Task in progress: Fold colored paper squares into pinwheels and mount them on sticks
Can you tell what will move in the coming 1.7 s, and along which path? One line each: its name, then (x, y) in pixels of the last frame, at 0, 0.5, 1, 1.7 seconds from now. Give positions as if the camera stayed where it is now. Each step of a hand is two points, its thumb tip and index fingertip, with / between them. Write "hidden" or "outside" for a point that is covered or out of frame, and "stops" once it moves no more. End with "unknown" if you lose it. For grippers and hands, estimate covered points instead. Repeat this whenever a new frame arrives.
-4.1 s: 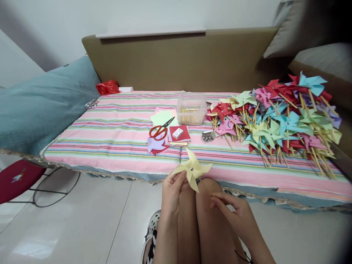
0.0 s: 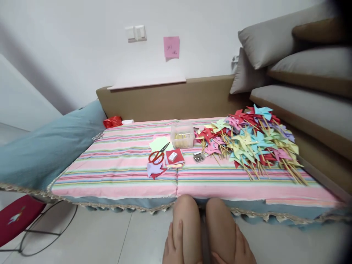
red paper square: (175, 156) (175, 156) (176, 157) (182, 145)
left hand: (190, 261)/(178, 223) (174, 159)/(170, 155) (170, 151)/(171, 154) (171, 154)/(170, 156)
right hand: (218, 247)/(236, 225) (187, 162)/(183, 159) (180, 162)/(178, 160) (189, 147)/(189, 150)

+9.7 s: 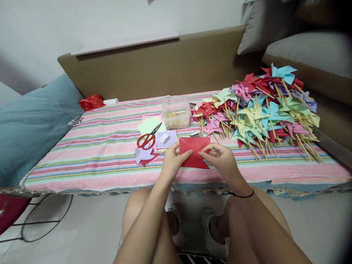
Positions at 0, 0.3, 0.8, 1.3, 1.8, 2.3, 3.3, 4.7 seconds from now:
red paper square: (195, 152) (194, 153) (195, 151) (196, 153) (196, 171) (198, 170) stops
left hand: (196, 150)/(190, 146) (196, 152)/(186, 145) (195, 151)/(180, 143) (193, 147)/(183, 142) (192, 156)/(186, 149) (194, 156)/(198, 159) (200, 162)/(191, 157) (196, 155)/(197, 160)
right hand: (198, 152)/(203, 153) (198, 153)/(203, 153) (199, 151)/(209, 137) (200, 151)/(210, 136) (197, 167)/(198, 146) (198, 165)/(199, 147) (197, 168)/(196, 148) (198, 165)/(199, 146)

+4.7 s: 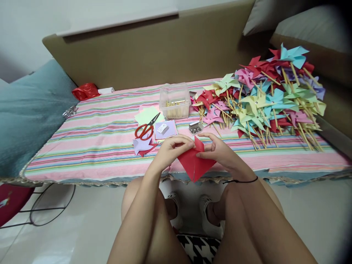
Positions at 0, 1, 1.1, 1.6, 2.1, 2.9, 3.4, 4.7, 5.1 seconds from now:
red paper square: (196, 158) (196, 156) (198, 148) (195, 147) stops
left hand: (194, 145)/(195, 149) (195, 148)/(189, 140) (188, 140)/(180, 129) (195, 140)/(179, 128) (190, 141)/(177, 129) stops
right hand: (196, 154)/(197, 136) (196, 150)/(200, 133) (199, 143)/(207, 128) (197, 143)/(205, 128) stops

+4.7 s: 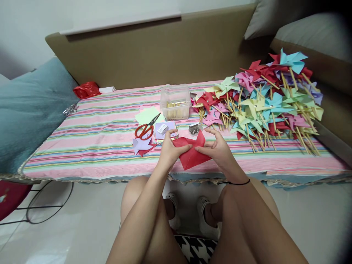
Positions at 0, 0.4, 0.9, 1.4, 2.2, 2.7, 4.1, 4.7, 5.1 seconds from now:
red paper square: (193, 150) (193, 149) (193, 150) (197, 144) (198, 143) (198, 142) (196, 146) stops
left hand: (192, 145)/(178, 131) (192, 146)/(178, 131) (192, 147)/(178, 131) (187, 138)/(173, 129) (189, 138)/(186, 135) (195, 141)/(193, 140) (199, 144)/(183, 138) (198, 144)/(181, 137) (196, 142)/(179, 136)
right hand: (195, 147)/(204, 130) (195, 146)/(203, 130) (195, 147)/(202, 131) (200, 141)/(211, 129) (200, 139)/(211, 129) (201, 139)/(210, 129) (197, 143)/(207, 130) stops

